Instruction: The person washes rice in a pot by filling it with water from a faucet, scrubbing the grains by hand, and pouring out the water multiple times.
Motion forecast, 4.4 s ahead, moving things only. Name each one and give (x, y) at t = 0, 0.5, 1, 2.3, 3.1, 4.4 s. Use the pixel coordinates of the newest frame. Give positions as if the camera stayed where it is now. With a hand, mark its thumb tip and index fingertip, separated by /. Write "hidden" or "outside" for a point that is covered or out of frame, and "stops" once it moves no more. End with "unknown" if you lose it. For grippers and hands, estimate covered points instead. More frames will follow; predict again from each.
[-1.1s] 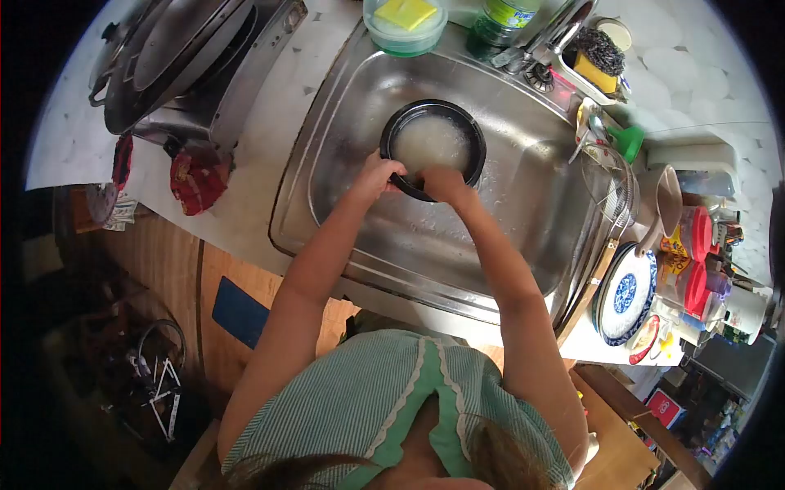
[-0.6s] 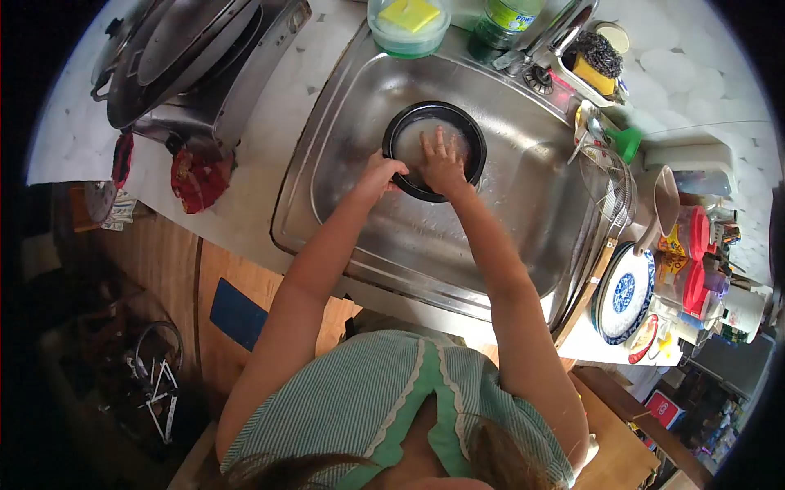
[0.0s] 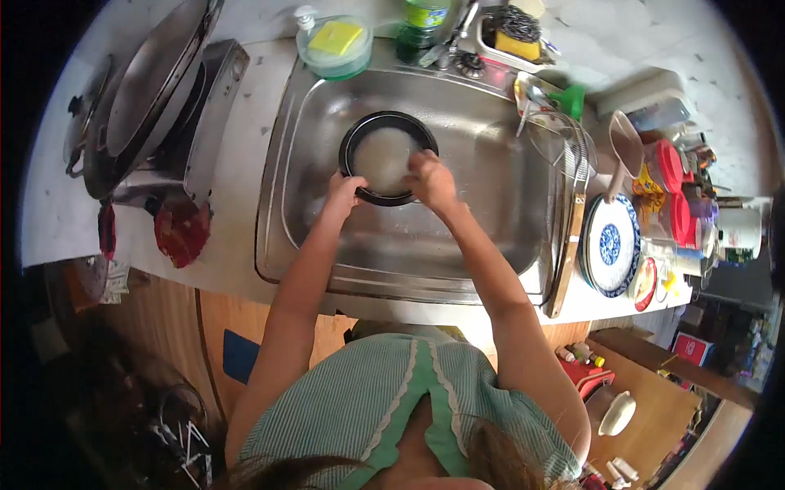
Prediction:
black round rice pot: (389, 158) (404, 171) (408, 193) (446, 189) (413, 153) (434, 181)
left hand: (363, 181)/(360, 170) (379, 193)/(374, 178) (381, 226)/(376, 208) (418, 213)/(410, 203) (388, 181)/(381, 170) (410, 210)/(403, 194)
right hand: (411, 178)/(411, 165) (463, 185)/(451, 181) (451, 203)/(446, 191) (446, 226)/(433, 222) (427, 47)/(415, 50) (437, 185)/(423, 160)

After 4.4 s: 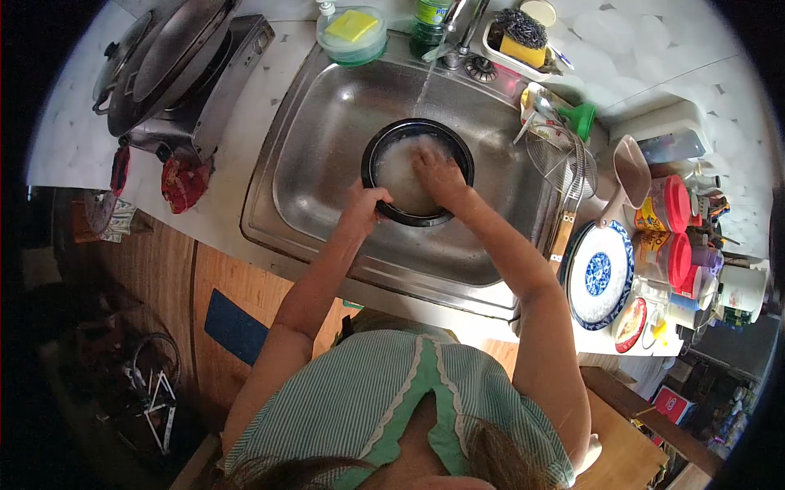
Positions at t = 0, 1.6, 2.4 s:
black round rice pot: (417, 171) (427, 178) (427, 187)
right hand: (424, 178)/(414, 152) (404, 196)/(404, 160) (506, 222)/(505, 213)

